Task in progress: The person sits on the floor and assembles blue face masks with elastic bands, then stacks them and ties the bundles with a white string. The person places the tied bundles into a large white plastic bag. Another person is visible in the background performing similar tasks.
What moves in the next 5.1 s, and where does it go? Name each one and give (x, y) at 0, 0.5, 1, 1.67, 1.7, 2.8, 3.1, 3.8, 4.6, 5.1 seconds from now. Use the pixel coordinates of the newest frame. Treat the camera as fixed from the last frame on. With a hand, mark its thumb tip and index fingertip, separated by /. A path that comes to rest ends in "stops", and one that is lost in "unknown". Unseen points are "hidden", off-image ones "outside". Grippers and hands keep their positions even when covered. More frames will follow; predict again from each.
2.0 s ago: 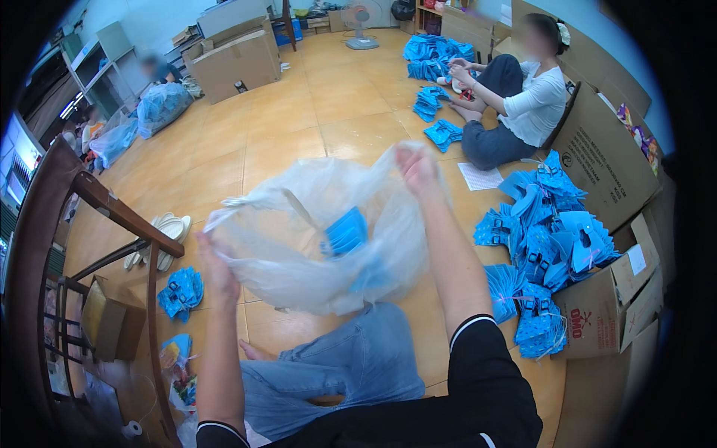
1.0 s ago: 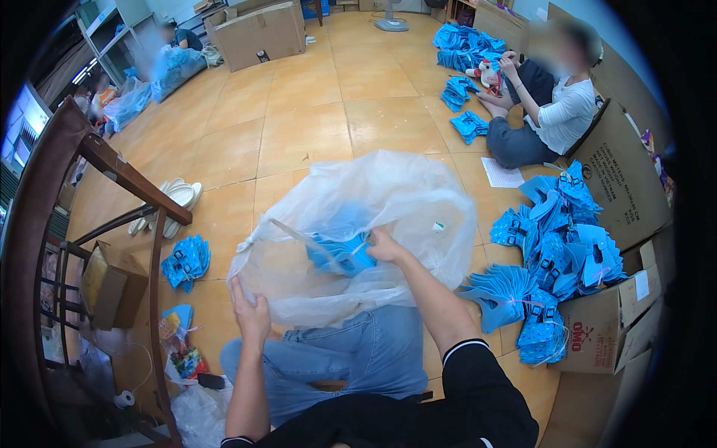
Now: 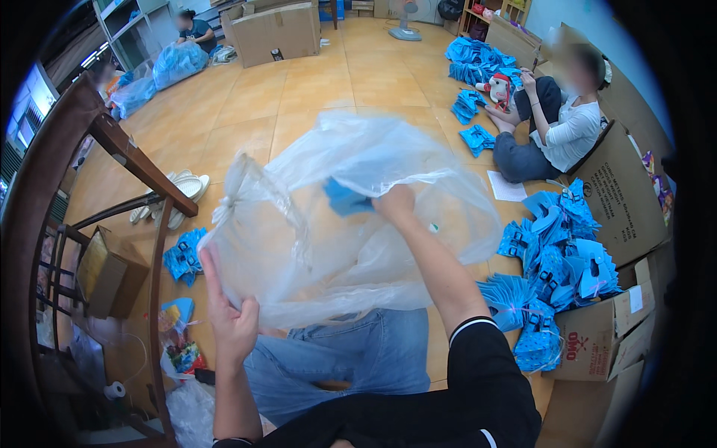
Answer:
large translucent white plastic bag: (347, 224) (359, 237) (355, 245) (321, 262) (314, 263) (359, 252) (371, 247) (375, 246) (358, 254) (348, 272)
tied bundle of blue masks: (364, 183) (364, 235) (364, 235) (364, 235) (364, 235) (364, 235) (364, 235) (364, 235) (364, 235) hidden
tied bundle of blue masks: (506, 299) (506, 299) (495, 295) (488, 252) (467, 262) (341, 237) (337, 250) stops
tied bundle of blue patterned masks: (539, 342) (539, 342) (539, 342) (539, 342) (539, 342) (539, 342) (539, 342) (534, 336) (511, 322) (310, 251)
left hand: (248, 300)/(205, 248) (266, 286)/(234, 252) (274, 318)/(261, 297) (311, 324)/(303, 315) (311, 324)/(305, 316) (304, 357)/(301, 333) (287, 329)/(281, 307) (267, 319)/(259, 279) (288, 336)/(289, 291) (280, 348)/(257, 299)
right hand: (372, 200)/(381, 183) (481, 244)/(496, 231) (489, 307)/(520, 294) (502, 260)/(489, 242) (487, 253)/(473, 235) (352, 251)/(366, 221) (361, 274)/(368, 250) (526, 335)/(546, 337) (518, 326)/(530, 316) (375, 270)/(349, 225)

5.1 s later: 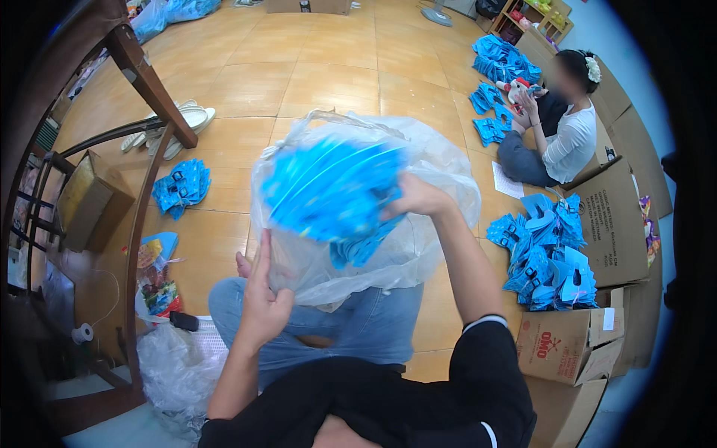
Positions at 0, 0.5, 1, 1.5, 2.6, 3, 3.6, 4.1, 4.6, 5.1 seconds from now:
large translucent white plastic bag: (370, 218) (356, 206) (360, 200) (386, 204) (392, 198) (398, 194) (397, 199) (377, 191) (375, 197) (388, 187)
tied bundle of blue patterned masks: (332, 190) (357, 220) (333, 216) (360, 215) stops
tied bundle of blue masks: (574, 280) (574, 280) (574, 280) (574, 280) (574, 280) (574, 280) (575, 277) (578, 277) (507, 194) (448, 160)
left hand: (283, 290)/(266, 233) (279, 292)/(259, 238) (270, 299)/(244, 244) (280, 279)/(267, 248) (290, 204)/(292, 168) (265, 234)/(277, 217) (375, 257)/(383, 246) (368, 146)/(373, 141) (388, 110)/(412, 99) (388, 122)/(414, 110)
right hand: (390, 223)/(369, 175) (384, 230)/(367, 190) (356, 218)/(348, 183) (449, 209)/(475, 190) (441, 364)/(458, 357) (444, 362)/(460, 356) (574, 278)/(572, 309) (584, 285)/(582, 308) (513, 223)/(505, 210) (456, 178)/(481, 169)

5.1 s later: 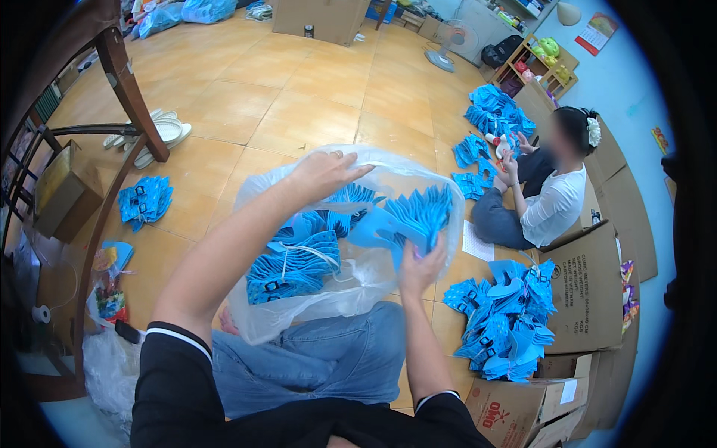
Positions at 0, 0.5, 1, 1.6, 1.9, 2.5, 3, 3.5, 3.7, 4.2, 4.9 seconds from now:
large translucent white plastic bag: (336, 241) (348, 243) (368, 254) (353, 252) (356, 255) (347, 249) (345, 242) (346, 232) (347, 228) (368, 238) (382, 229)
tied bundle of blue masks: (406, 221) (387, 240) stops
tied bundle of blue masks: hidden (517, 358) (517, 358) (512, 355) (511, 357) (517, 346) (533, 310) (345, 222) (377, 188) (383, 201) (382, 190)
left hand: (339, 174)/(370, 163) (335, 190)/(365, 168) (266, 311)/(266, 291) (232, 304)/(240, 276) (234, 313)/(227, 288) (254, 305)/(250, 282) (314, 242)/(316, 228) (312, 167)/(339, 139) (313, 172)/(344, 147) (344, 189)/(378, 154) (325, 169)/(340, 117)
right hand: (410, 242)/(440, 235) (416, 264)/(428, 250) (478, 297)/(502, 295) (509, 355)/(508, 379) (499, 357)/(507, 370) (510, 353)/(512, 365) (529, 327)/(530, 315) (374, 233)/(369, 220) (393, 191)/(396, 179) (362, 231)/(365, 207) (382, 199)/(385, 183)

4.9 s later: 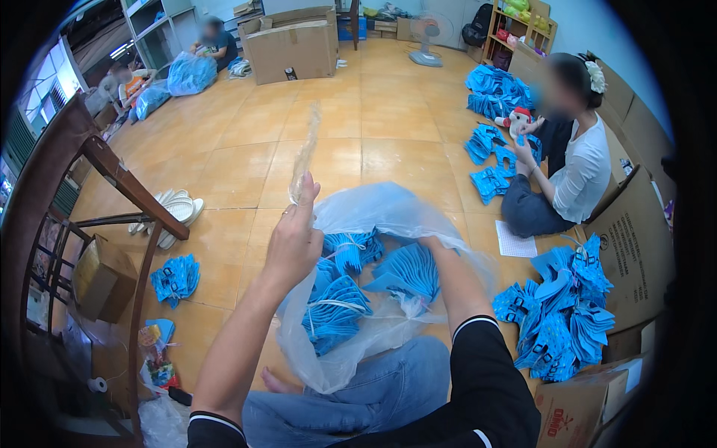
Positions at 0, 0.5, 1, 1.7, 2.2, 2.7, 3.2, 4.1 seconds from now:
large translucent white plastic bag: (375, 282) (377, 276) (406, 287) (388, 293) (391, 295) (390, 295) (384, 301) (327, 318)
tied bundle of blue patterned masks: (549, 349) (549, 349) (549, 349) (545, 342) (532, 356) (530, 349) (536, 367) (347, 314)
left hand: (310, 230)/(304, 174) (320, 220)/(316, 164) (314, 336)/(309, 297) (277, 372)/(266, 341) (275, 362)/(263, 338) (275, 364)/(262, 338) (297, 366)/(272, 339) (266, 349)/(213, 315)
right hand: (400, 228)/(400, 209) (411, 228)/(411, 212) (437, 295)/(443, 278) (532, 348)/(552, 349) (522, 359)/(539, 373) (519, 356)/(537, 375) (537, 374)/(535, 370) (399, 334)/(393, 319)

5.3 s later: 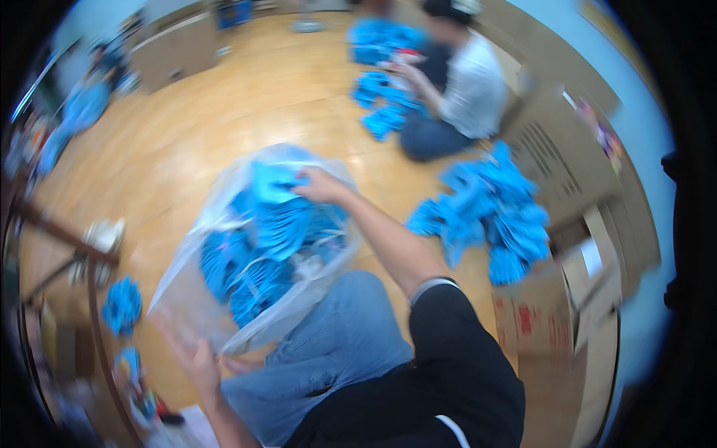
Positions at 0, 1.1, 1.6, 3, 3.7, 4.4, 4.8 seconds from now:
large translucent white plastic bag: (258, 246) (292, 230) (286, 235) (283, 248) (274, 232) (263, 248) (248, 256)
tied bundle of blue patterned masks: (280, 207) (282, 226) (282, 226) (282, 226) hidden hidden hidden
tied bundle of blue masks: (468, 188) (465, 188) (458, 184) (310, 201) hidden hidden hidden
tied bundle of blue patterned masks: (431, 218) (431, 218) (431, 218) (431, 218) (440, 227) (396, 173) (322, 179)
left hand: (201, 340)/(153, 309) (187, 330)/(171, 307) (223, 270)/(221, 265) (203, 332)/(190, 315) (222, 297)/(213, 300) (211, 299)/(207, 295) (192, 297)/(171, 265)
right hand: (294, 193)/(296, 179) (463, 195)/(483, 194) (503, 198)/(497, 180) (403, 259)/(414, 249) (443, 234)/(461, 227) (416, 209)/(410, 193) (346, 221)/(340, 194)

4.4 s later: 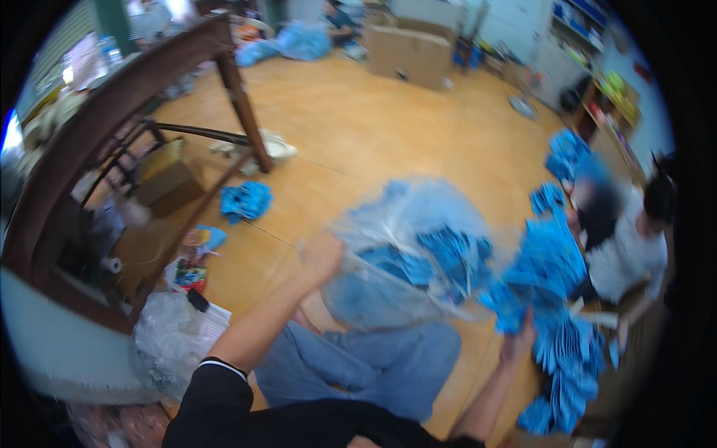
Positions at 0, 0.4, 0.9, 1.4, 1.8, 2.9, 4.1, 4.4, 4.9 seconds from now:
tied bundle of blue patterned masks: (536, 274) (495, 240) (382, 247) (356, 240) (349, 246) (349, 246) (349, 246) hidden hidden
tied bundle of blue masks: (569, 342) (569, 342) (569, 342) (569, 342) (569, 342) (569, 336) (521, 320) (543, 339) (559, 259)
left hand: (341, 256)/(339, 251) (332, 242)/(339, 208) (329, 229)/(319, 181) (317, 232)/(320, 199) (304, 273)/(308, 263) (291, 264)/(293, 234) (319, 294)/(314, 257) (317, 298)/(312, 262) (341, 286)/(321, 249)
right hand: (528, 312)/(531, 298) (489, 280)/(495, 260) (408, 247)/(411, 232) (369, 229)/(381, 207) (400, 324)/(401, 324) (551, 321)/(567, 314) (503, 346)/(520, 325) (526, 347)/(540, 341) (559, 305)/(557, 297)

